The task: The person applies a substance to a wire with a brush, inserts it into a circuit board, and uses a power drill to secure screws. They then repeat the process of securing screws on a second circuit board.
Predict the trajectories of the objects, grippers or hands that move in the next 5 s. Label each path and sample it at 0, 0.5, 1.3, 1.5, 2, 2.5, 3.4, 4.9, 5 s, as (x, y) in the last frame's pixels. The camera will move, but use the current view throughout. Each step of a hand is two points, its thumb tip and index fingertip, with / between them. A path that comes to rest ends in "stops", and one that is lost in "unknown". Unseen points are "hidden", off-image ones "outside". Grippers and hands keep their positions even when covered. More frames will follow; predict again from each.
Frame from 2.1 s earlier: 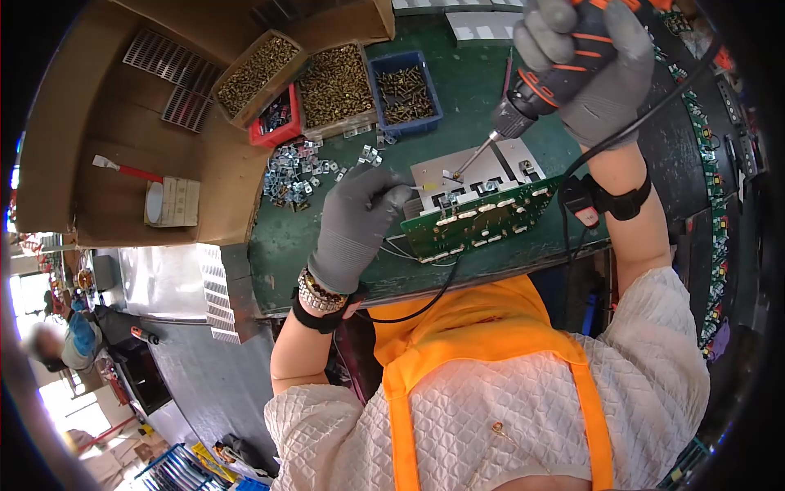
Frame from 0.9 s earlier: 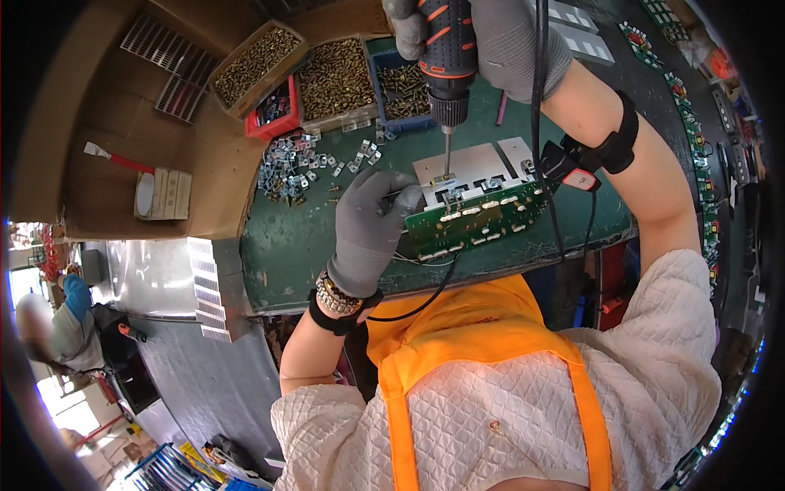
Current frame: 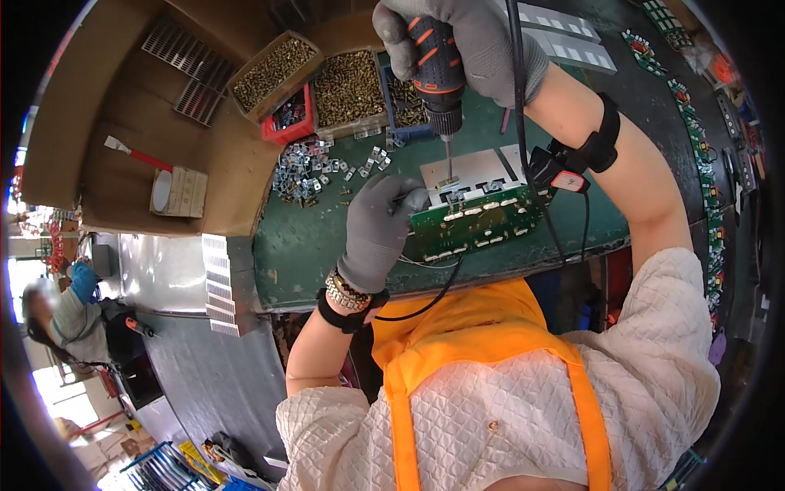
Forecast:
orange and black power drill: (438, 68) (584, 149) (622, 168) stops
green circuit board with heat sinks and wire: (476, 214) (486, 216) (168, 419) (110, 315) hidden hidden hidden (142, 267) (142, 267)
green circuit board: (643, 53) (643, 53) (643, 53) (643, 53) (643, 53) (643, 53) hidden (534, 200) (493, 218)
left hand: (423, 196)/(415, 188) (387, 221)/(383, 207) (235, 434)/(141, 423) (126, 308)/(98, 306) (135, 226)/(125, 215) (364, 266)/(362, 242) unknown
right hand: outside (598, 154)/(584, 121) (436, 316)/(402, 277) (447, 295)/(429, 270) (465, 288)/(456, 273) (654, 144)/(654, 133) unknown

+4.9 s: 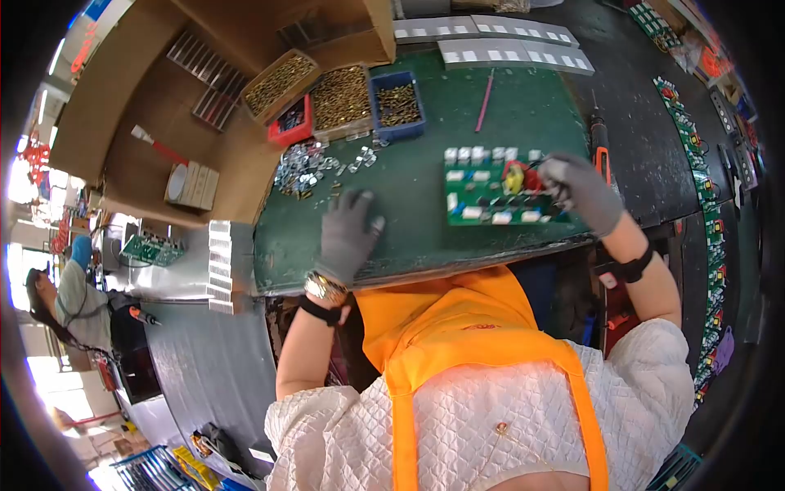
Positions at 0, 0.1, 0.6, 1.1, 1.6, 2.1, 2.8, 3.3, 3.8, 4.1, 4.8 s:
orange and black power drill: (601, 150) (601, 150) (601, 150) (617, 159) (519, 245) (512, 239) (537, 216) (566, 188) (564, 191) (522, 195) (518, 195)
green circuit board: (505, 187) (467, 206) (427, 190) stops
large aluminum heat sink: (459, 52) (459, 52) (459, 52) (459, 52) (459, 52) (459, 52) (459, 52) (472, 52) (444, 119) (419, 209) (435, 204)
brass screw: hidden hidden hidden hidden hidden (431, 128) (490, 95) (553, 84) (557, 76) (500, 77) (499, 77)
left hand: (380, 220)/(374, 196) (357, 213)/(351, 190) (345, 113)/(349, 104) (343, 95)/(337, 92) (409, 99)/(421, 116) (423, 108)/(433, 126) (480, 82)/(462, 59) (468, 74)/(464, 41) (446, 161)/(432, 88) (442, 251)/(399, 174) (440, 244)/(429, 182)
right hand: (552, 165)/(544, 178) (507, 185)/(501, 194) (545, 164)/(550, 143) (626, 177)/(611, 174) (552, 269)/(511, 255) (521, 296)/(505, 243) (538, 264)/(528, 221) (564, 226)/(555, 193) (560, 226)/(551, 209) (523, 235)/(512, 200) (519, 237)/(508, 198)

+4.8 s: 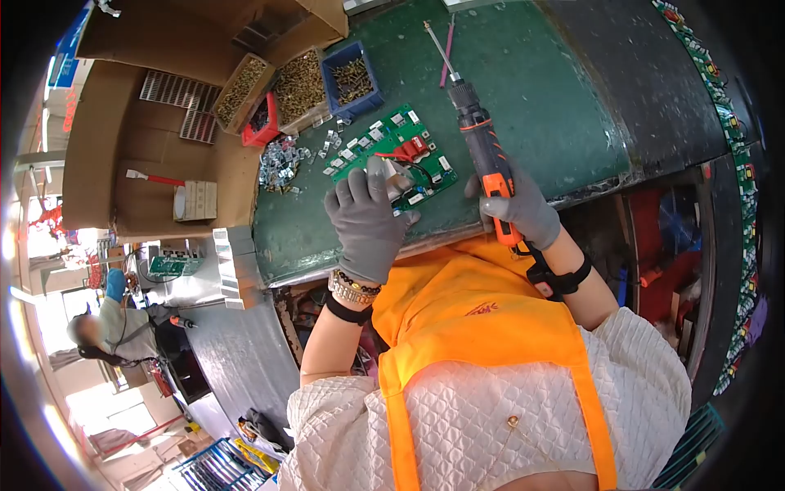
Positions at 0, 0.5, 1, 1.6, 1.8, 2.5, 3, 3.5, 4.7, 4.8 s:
orange and black power drill: (486, 153) (487, 153) (486, 153) (484, 153) (483, 153) (463, 170) (484, 169) (491, 168) (452, 220) (450, 216)
green circuit board: (399, 153) (399, 153) (399, 153) (399, 153) (399, 153) (399, 153) (399, 153) (402, 170) (348, 136) (347, 135)
large aluminum heat sink: (392, 179) (395, 177) (396, 178) (396, 178) (396, 179) (395, 177) (386, 185) (389, 181) (322, 103) (322, 102)
brass screw: (427, 25) (427, 24) (426, 25) (424, 26) (423, 27) (403, 57) (432, 33) (437, 35) (352, 123) (350, 121)
left hand: (412, 219)/(375, 159) (412, 215)/(380, 158) (411, 214)/(381, 161) (412, 214)/(383, 163) (413, 213)/(381, 163) (414, 213)/(382, 163) (402, 214)/(366, 170) (390, 223)/(368, 153) (326, 138)/(326, 98) (326, 138)/(325, 100)
right hand: (486, 206)/(476, 159) (488, 205)/(477, 159) (488, 205)/(475, 158) (486, 205)/(475, 159) (485, 205)/(474, 159) (451, 222)/(467, 179) (490, 205)/(465, 176) (504, 209)/(477, 177) (458, 282)/(457, 226) (458, 282)/(454, 230)

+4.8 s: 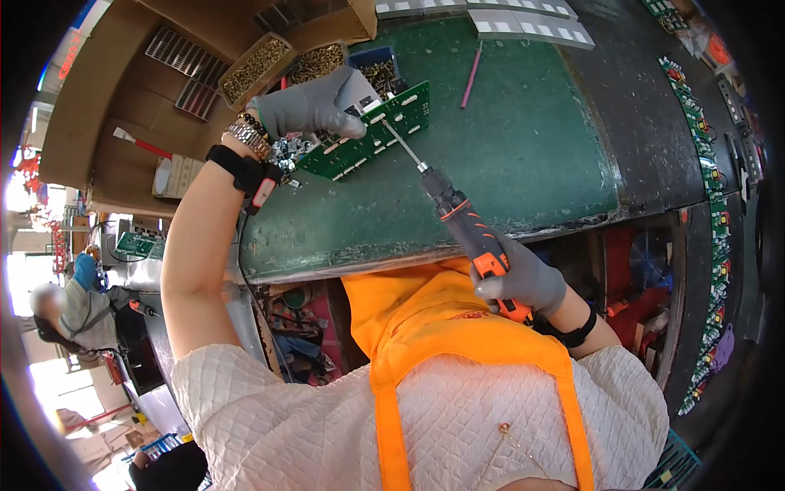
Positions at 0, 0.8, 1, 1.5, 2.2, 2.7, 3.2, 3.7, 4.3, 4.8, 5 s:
orange and black power drill: (469, 231) (474, 227) (468, 231) (462, 232) (434, 99) (439, 104) (435, 103) (431, 96) (428, 96) (427, 101) (429, 103)
large aluminum heat sink: (356, 96) (355, 93) (356, 94) (359, 97) (340, 112) stops
left hand: (356, 134)/(356, 95) (355, 131)/(355, 93) (357, 130)/(355, 93) (361, 132)/(359, 90) (326, 84)/(326, 52) (333, 71)/(326, 55) (310, 70)/(313, 66) outside/(325, 0) outside/(316, 1) outside/(323, 5) (325, 4)/(333, 16)
right hand: (476, 293)/(466, 245) (483, 283)/(472, 237) (485, 287)/(466, 252) (474, 286)/(461, 259) (435, 165)/(430, 102) (430, 162)/(431, 103) (430, 160)/(432, 93) (429, 159)/(429, 94) (429, 158)/(430, 93) (431, 162)/(430, 94) (431, 165)/(431, 97)

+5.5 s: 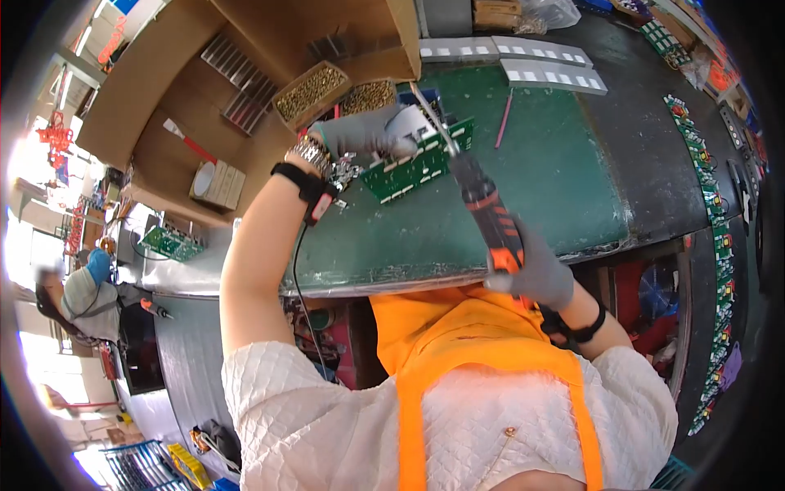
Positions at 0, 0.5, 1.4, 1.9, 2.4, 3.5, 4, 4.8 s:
orange and black power drill: (493, 223) (459, 263) (462, 283) (482, 158) (482, 153) (478, 144) (479, 145) (494, 155)
green circuit board: (417, 164) (415, 160) (415, 159) (415, 184) stops
large aluminum heat sink: (408, 125) (402, 122) (404, 122) (411, 148) (399, 148) stops
brass screw: (413, 86) (383, 175) hidden hidden hidden hidden hidden hidden
brass screw: hidden hidden hidden hidden hidden (389, 54) (390, 59) (424, 51)
left hand: (414, 160)/(418, 129) (411, 147)/(410, 119) (413, 150)/(417, 123) (411, 167)/(408, 126) (381, 122)/(380, 114) (381, 43)/(386, 55) (383, 42)/(387, 52) (237, 98)/(233, 92)
right hand: (486, 278)/(492, 214) (460, 314)/(459, 262) (463, 334)/(459, 279) (473, 211)/(484, 147) (472, 201)/(487, 148) (481, 195)/(478, 138) (483, 198)/(481, 141) (487, 209)/(498, 152)

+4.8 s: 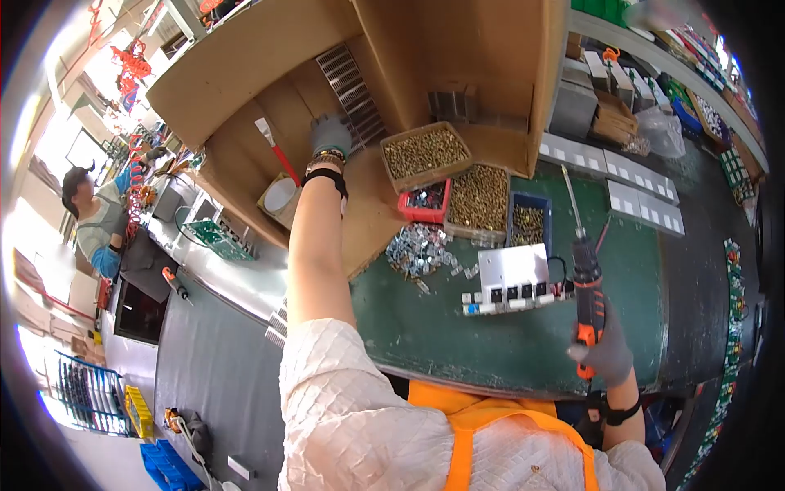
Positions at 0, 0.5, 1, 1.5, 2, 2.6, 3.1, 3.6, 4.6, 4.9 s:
orange and black power drill: (589, 302) (594, 307) (589, 308) (589, 307) (588, 299) (590, 305) (590, 305) (589, 307) (591, 388) (581, 384)
large aluminum heat sink: (513, 269) (513, 269) (513, 269) (513, 269) (513, 269) (513, 269) (513, 269) (512, 276) (498, 269) (496, 265)
small aluminum heat sink: hidden hidden (377, 130) (529, 213) (506, 239) (578, 240) (566, 263) (561, 266) (560, 256) (558, 251)
brass screw: (564, 169) (588, 177) (580, 167) (606, 165) (604, 159) (612, 164) (614, 165) (612, 165) (585, 274) (568, 283)
left hand: (342, 123)/(339, 113) (344, 119)/(333, 115) (390, 142)/(369, 118) (529, 214)/(532, 178) (502, 258)/(504, 231) (577, 230)/(589, 205) (570, 244)/(576, 240) (568, 256)/(569, 247) (559, 288)/(563, 233) (559, 285)/(562, 231)
right hand: (566, 353)/(591, 296) (564, 357)/(589, 301) (564, 353)/(584, 300) (569, 352)/(582, 296) (567, 346)/(583, 287) (566, 349)/(580, 294) (566, 350)/(575, 302) (563, 353)/(576, 296) (574, 427)/(591, 375) (568, 424)/(580, 373)

